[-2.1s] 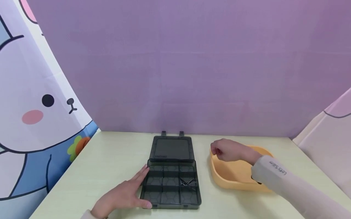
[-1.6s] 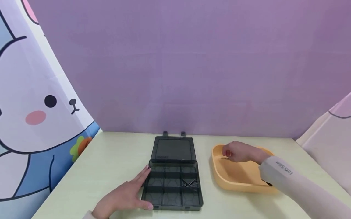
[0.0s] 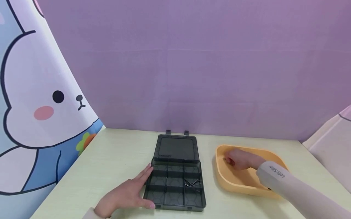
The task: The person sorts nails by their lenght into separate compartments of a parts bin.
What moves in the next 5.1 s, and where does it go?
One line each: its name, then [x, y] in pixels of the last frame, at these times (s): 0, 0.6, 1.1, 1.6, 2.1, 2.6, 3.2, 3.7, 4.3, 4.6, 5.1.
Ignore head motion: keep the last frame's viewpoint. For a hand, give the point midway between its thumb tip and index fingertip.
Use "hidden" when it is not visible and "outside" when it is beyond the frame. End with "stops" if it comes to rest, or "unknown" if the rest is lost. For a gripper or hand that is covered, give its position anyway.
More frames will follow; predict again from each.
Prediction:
metal nail: hidden hidden [228, 152] [209, 160] [183, 169] [175, 175] hidden hidden hidden hidden hidden
right hand: [232, 164] [231, 158] [227, 154] [211, 162] [185, 170] [177, 176] [195, 162] [228, 145] [233, 152] [234, 159] [236, 164]

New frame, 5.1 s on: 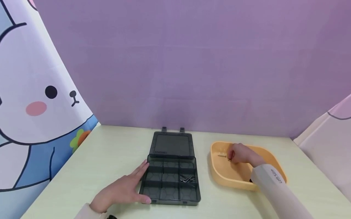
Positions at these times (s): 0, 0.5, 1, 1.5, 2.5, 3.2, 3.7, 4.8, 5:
metal nail: hidden hidden [230, 153] [222, 151] [182, 162] [174, 176] [172, 180] stops
orange plastic tray: [248, 167] [248, 167] [248, 167] [248, 173] [249, 177] stops
right hand: [231, 161] [230, 160] [229, 154] [221, 152] [182, 163] [171, 171] [175, 170] [223, 157] [224, 159]

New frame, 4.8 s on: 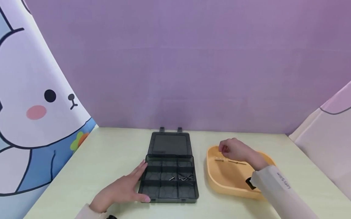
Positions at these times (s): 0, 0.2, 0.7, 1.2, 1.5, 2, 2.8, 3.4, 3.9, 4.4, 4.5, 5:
metal nail: [219, 160] [219, 160] [219, 160] [217, 160] [216, 162] [218, 164] [212, 151] [190, 155] [177, 159] [170, 167] [169, 167] [169, 176]
right hand: [220, 154] [222, 156] [223, 160] [220, 163] [221, 163] [221, 163] [215, 153] [195, 156] [180, 159] [173, 167] stops

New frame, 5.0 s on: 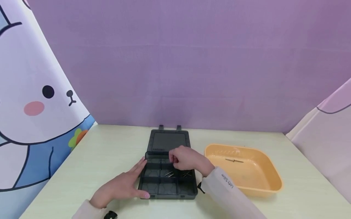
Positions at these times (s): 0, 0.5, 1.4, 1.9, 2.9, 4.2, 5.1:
metal nail: [230, 160] [230, 160] [230, 160] [230, 160] hidden [205, 159] [172, 163]
orange plastic tray: [242, 170] [242, 170] [242, 170] [242, 170] [242, 170] [242, 177] [238, 182]
right hand: [172, 164] [179, 160] [215, 150] [228, 156] [232, 162] [206, 159] [173, 163]

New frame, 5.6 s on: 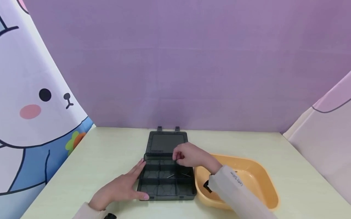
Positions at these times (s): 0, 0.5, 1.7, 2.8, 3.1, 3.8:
orange plastic tray: [236, 182] [236, 182] [240, 172] stops
right hand: [175, 162] [202, 161] [240, 163] [237, 157] [228, 152] [191, 153]

